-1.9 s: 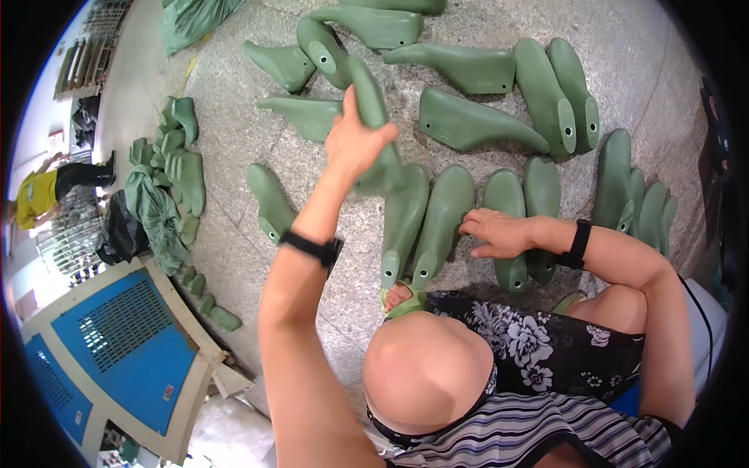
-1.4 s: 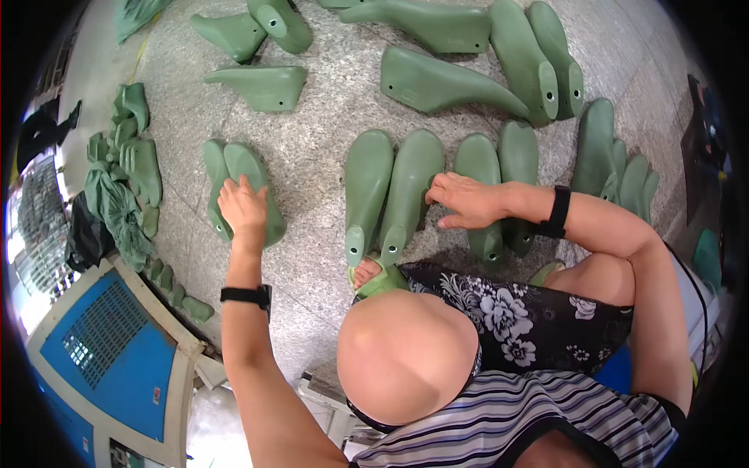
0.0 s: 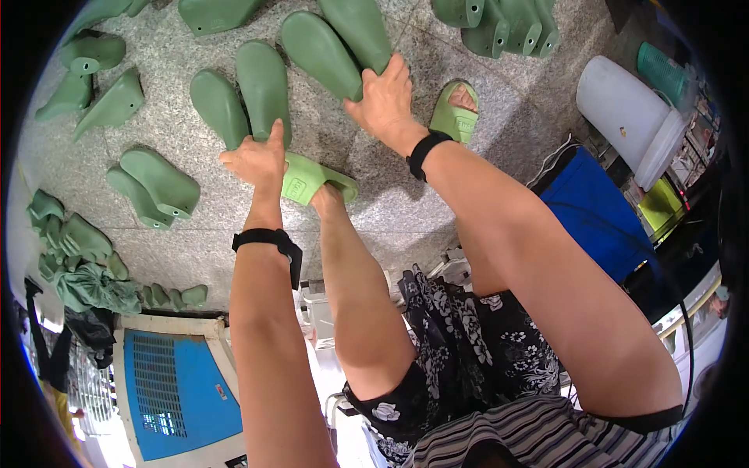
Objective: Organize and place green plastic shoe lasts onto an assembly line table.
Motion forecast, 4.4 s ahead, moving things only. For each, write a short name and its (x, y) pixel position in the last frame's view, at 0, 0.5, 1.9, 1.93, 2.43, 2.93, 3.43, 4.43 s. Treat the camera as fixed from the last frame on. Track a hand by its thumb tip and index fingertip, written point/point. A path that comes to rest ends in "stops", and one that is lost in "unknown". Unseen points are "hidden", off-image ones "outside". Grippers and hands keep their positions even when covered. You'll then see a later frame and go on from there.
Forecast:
green plastic shoe last: (220, 109) (223, 166) (649, 366) (647, 361) (652, 339) stops
green plastic shoe last: (264, 91) (271, 168) (631, 379) (630, 373) (636, 351) stops
green plastic shoe last: (321, 55) (434, 104) (616, 346) stops
green plastic shoe last: (359, 32) (467, 54) (613, 354) (613, 353) (618, 353) stops
green plastic shoe last: hidden hidden (713, 286) (713, 286) (713, 286) (713, 286) (711, 259) hidden
left hand: (279, 123)/(250, 140) (277, 199)/(243, 210) (633, 392)/(647, 370) (633, 384)/(646, 362) (640, 354)/(650, 343) unknown
right hand: (350, 99)/(370, 77) (463, 129)/(481, 110) (606, 357)/(602, 354) (606, 356)/(602, 354) (608, 354)/(606, 353) (608, 350)/(607, 350) (604, 352)/(600, 351) (607, 352)/(601, 352)

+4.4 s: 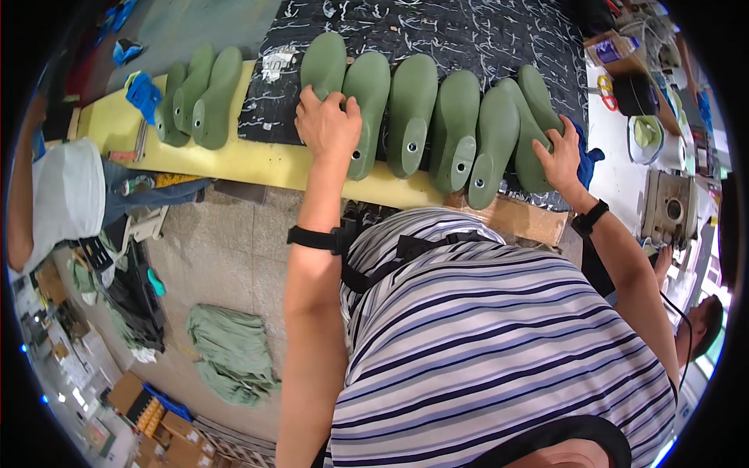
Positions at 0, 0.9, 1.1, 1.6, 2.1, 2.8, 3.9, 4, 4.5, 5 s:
green plastic shoe last: (455, 131) (455, 131) (455, 131) (455, 131) (455, 131) (452, 112) (384, 97) stops
green plastic shoe last: (494, 146) (494, 146) (494, 146) (494, 146) (494, 146) (477, 153) outside outside outside outside
green plastic shoe last: (323, 76) (293, 85) (255, 88) (238, 88) stops
green plastic shoe last: (366, 110) (330, 105) (291, 103) (272, 100) stops
green plastic shoe last: (412, 113) (412, 113) (412, 113) (412, 113) (403, 98) (321, 99) stops
left hand: (359, 98)/(337, 99) (328, 124)/(297, 121) (287, 120)/(258, 119) (465, 147)/(442, 122) (391, 141)/(399, 113) (455, 149)/(454, 123) (393, 150)/(391, 120) stops
right hand: (536, 142)/(548, 135) (533, 143)/(546, 136) (533, 148)/(545, 141) (531, 140)/(544, 132) (530, 145)/(543, 138) (465, 118)/(479, 97) (502, 15)/(502, 24) (500, 13)/(500, 22) (412, 22)/(416, 25) (477, 20)/(474, 31)

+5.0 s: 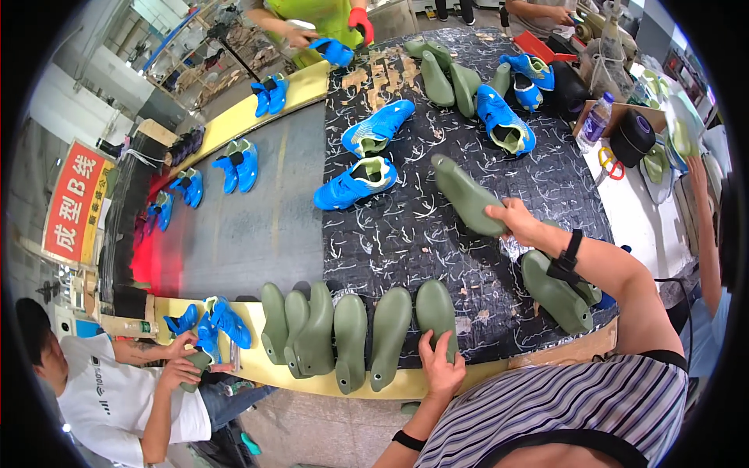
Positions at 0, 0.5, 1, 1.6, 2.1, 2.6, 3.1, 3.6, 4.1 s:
green plastic shoe last: (435, 319) (438, 319) (438, 320) (438, 326) (440, 323) (439, 326) (431, 320) (421, 326) (421, 326)
green plastic shoe last: (468, 197) (393, 218) (412, 132) (396, 102) (398, 85) stops
green plastic shoe last: (554, 292) (554, 292) (554, 292) (554, 292) (554, 292) (554, 292) (554, 292) (485, 300) (483, 316)
green plastic shoe last: (584, 289) (584, 289) (584, 289) (584, 289) (584, 289) (584, 289) (580, 276) (555, 267) (470, 102)
blue sneaker: (377, 129) (377, 129) (361, 148) (267, 228) stops
blue sneaker: (504, 121) (504, 121) (504, 121) (504, 121) (502, 137) (291, 205) stops
left hand: (457, 353)/(449, 333) (457, 356)/(449, 335) (458, 360)/(451, 339) (455, 366)/(447, 345) (455, 360)/(447, 340) (447, 355)/(436, 331) (440, 348)/(428, 324) (523, 348)/(521, 313) (503, 354)/(484, 326)
right hand: (487, 209)/(488, 214) (420, 220)/(422, 231) (423, 147)/(431, 151) (394, 133)/(399, 129) (503, 149)/(520, 141) (482, 221)/(482, 201) (536, 245)/(542, 233) (535, 214)/(537, 216) (477, 126)/(472, 126)

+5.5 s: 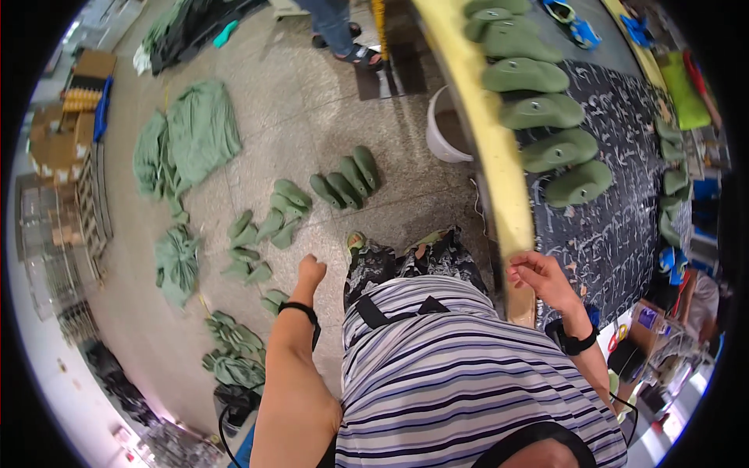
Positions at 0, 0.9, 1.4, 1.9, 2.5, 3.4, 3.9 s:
green plastic shoe last: (326, 192) (326, 192) (335, 210) (327, 214) (334, 176) (600, 220) (597, 220)
green plastic shoe last: (344, 190) (344, 190) (343, 193) (345, 209) (352, 211) (597, 256) (600, 252)
green plastic shoe last: (355, 177) (355, 177) (354, 180) (375, 200) (429, 246) (602, 280) (602, 280)
green plastic shoe last: (366, 167) (366, 167) (369, 175) (389, 188) (464, 220) (611, 300) (611, 295)
dark blue cloth: (589, 316) (589, 316) (589, 316) (589, 316) (589, 316) (589, 316) (585, 349)
left hand: (322, 263)/(315, 259) (336, 195)/(327, 188) (358, 201)/(349, 212) (345, 217)/(332, 220) (324, 237)/(312, 220) (587, 265)/(595, 247) (616, 331)/(604, 342)
right hand: (518, 268)/(511, 263) (353, 192)/(366, 179) (359, 193)/(367, 183) (378, 209)/(388, 210) (436, 285)/(448, 277) (595, 318)/(609, 314) (595, 365)/(602, 358)

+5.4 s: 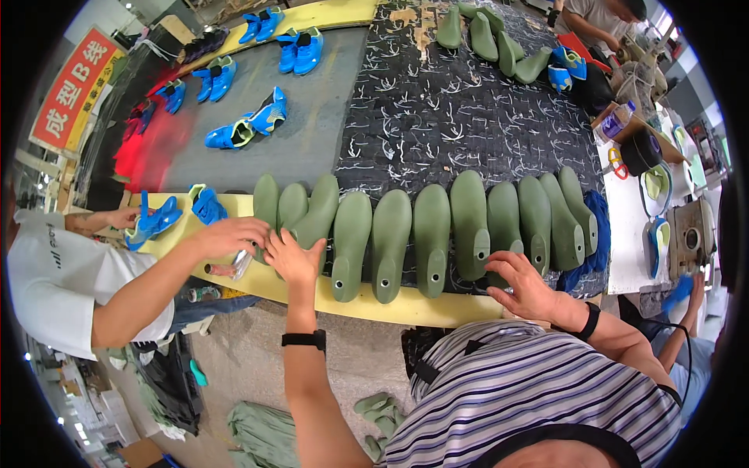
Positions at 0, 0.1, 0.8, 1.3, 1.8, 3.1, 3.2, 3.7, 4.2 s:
green plastic shoe last: (469, 225) (469, 225) (469, 225) (469, 225) (462, 217) (375, 245) stops
green plastic shoe last: (293, 211) (291, 211) (244, 226) stops
green plastic shoe last: (316, 215) (315, 213) (269, 227) stops
green plastic shoe last: (350, 246) (350, 246) (350, 246) (332, 230) (298, 239) stops
green plastic shoe last: (390, 246) (390, 246) (390, 246) (366, 234) (322, 231) stops
green plastic shoe last: (504, 228) (504, 228) (504, 228) (504, 228) (504, 228) (440, 236) (427, 242) stops
green plastic shoe last: (535, 225) (535, 225) (535, 225) (535, 225) (535, 225) (544, 222) (532, 152) (506, 20) (506, 20)
left hand: (323, 241)/(285, 231) (319, 241)/(286, 231) (340, 253)/(308, 239) (363, 268)/(341, 265) (426, 260)/(405, 235) (443, 277)/(426, 247) (431, 273)/(413, 246) (429, 264)/(411, 238) (571, 261)/(568, 232)
right hand: (493, 294)/(491, 268) (484, 296)/(481, 272) (462, 267)/(464, 233) (485, 245)/(494, 218) (455, 259)/(471, 224) (505, 177)/(507, 177) (504, 125)/(504, 126) (493, 117)/(488, 118) (549, 191)/(555, 178)

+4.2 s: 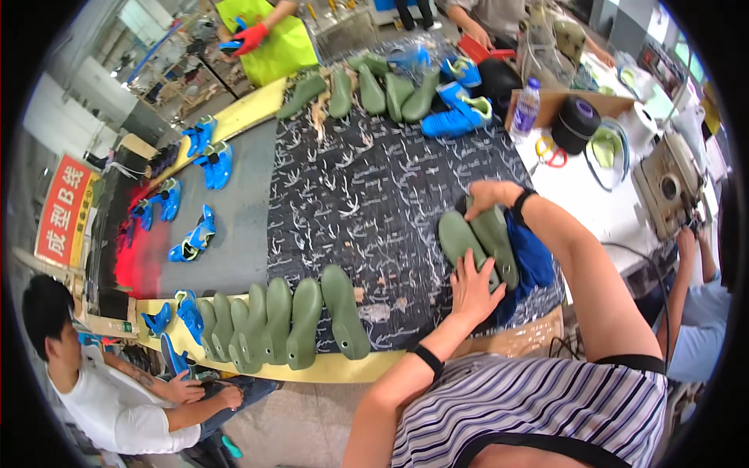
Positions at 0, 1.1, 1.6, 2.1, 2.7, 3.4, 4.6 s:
green plastic shoe last: (463, 246) (372, 293) (368, 283) (369, 279) (376, 306) (376, 306) hidden
green plastic shoe last: (494, 240) (324, 108) (324, 108) (324, 108) hidden hidden hidden
dark blue cloth: (529, 260) (529, 260) (522, 247) (473, 255) (515, 233) (454, 411) hidden
left hand: (499, 288)/(486, 261) (389, 318)/(366, 299) (379, 316)/(359, 295) (400, 286)/(419, 263) (430, 364)/(423, 342) outside outside
right hand: (468, 219)/(476, 200) (364, 224)/(363, 224) (521, 270)/(528, 233) (451, 290)/(457, 247) (508, 253)/(508, 230) (397, 433)/(389, 428) outside

